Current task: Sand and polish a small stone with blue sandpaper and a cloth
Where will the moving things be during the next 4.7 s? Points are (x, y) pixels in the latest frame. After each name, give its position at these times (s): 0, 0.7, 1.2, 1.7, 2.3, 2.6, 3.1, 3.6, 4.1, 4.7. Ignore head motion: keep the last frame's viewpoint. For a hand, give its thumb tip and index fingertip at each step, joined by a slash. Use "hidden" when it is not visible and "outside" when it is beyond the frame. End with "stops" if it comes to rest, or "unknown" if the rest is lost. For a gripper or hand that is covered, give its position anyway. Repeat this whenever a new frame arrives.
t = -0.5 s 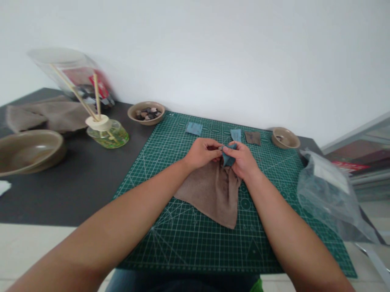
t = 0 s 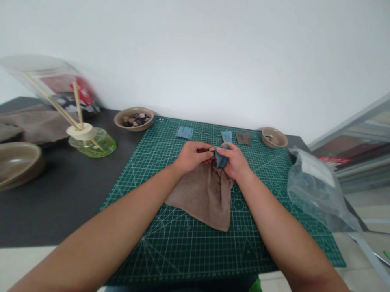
blue sandpaper piece: (221, 159) (217, 161) (219, 160) (222, 158) (218, 160) (220, 161) (220, 160) (218, 161) (216, 161) (214, 163)
right hand: (215, 148)/(223, 148) (209, 152)/(217, 151) (209, 153)/(218, 152) (216, 147)/(222, 148) (211, 149)/(218, 150) (211, 152)/(219, 151) (214, 148)/(221, 149) (211, 147)/(218, 150) (208, 148)/(214, 150) (207, 150)/(214, 153)

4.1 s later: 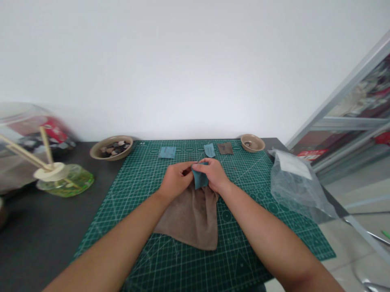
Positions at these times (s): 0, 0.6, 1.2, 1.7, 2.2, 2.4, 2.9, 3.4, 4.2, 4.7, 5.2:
left hand: (194, 171)/(201, 166) (195, 169)/(199, 168) (196, 171)/(199, 167) (195, 165)/(197, 172) (191, 159)/(190, 169) (195, 163)/(195, 169) (194, 168)/(196, 164) stops
right hand: (190, 165)/(197, 166) (190, 167)/(198, 168) (196, 160)/(196, 159) (196, 159)/(195, 159) (192, 163)/(197, 166) (195, 160)/(196, 164) (198, 158)/(196, 159) (192, 163)/(199, 164) (197, 158)/(194, 158) unknown

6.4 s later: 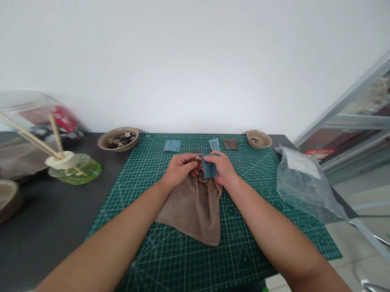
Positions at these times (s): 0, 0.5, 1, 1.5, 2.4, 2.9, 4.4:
left hand: (201, 164)/(204, 157) (200, 161)/(199, 157) (199, 163)/(200, 157) (200, 165)/(197, 160) (201, 163)/(197, 158) (201, 164)/(197, 155) (199, 161)/(201, 156)
right hand: (204, 151)/(201, 152) (200, 156)/(207, 158) (200, 158)/(208, 158) (204, 150)/(202, 154) (202, 157)/(209, 158) stops

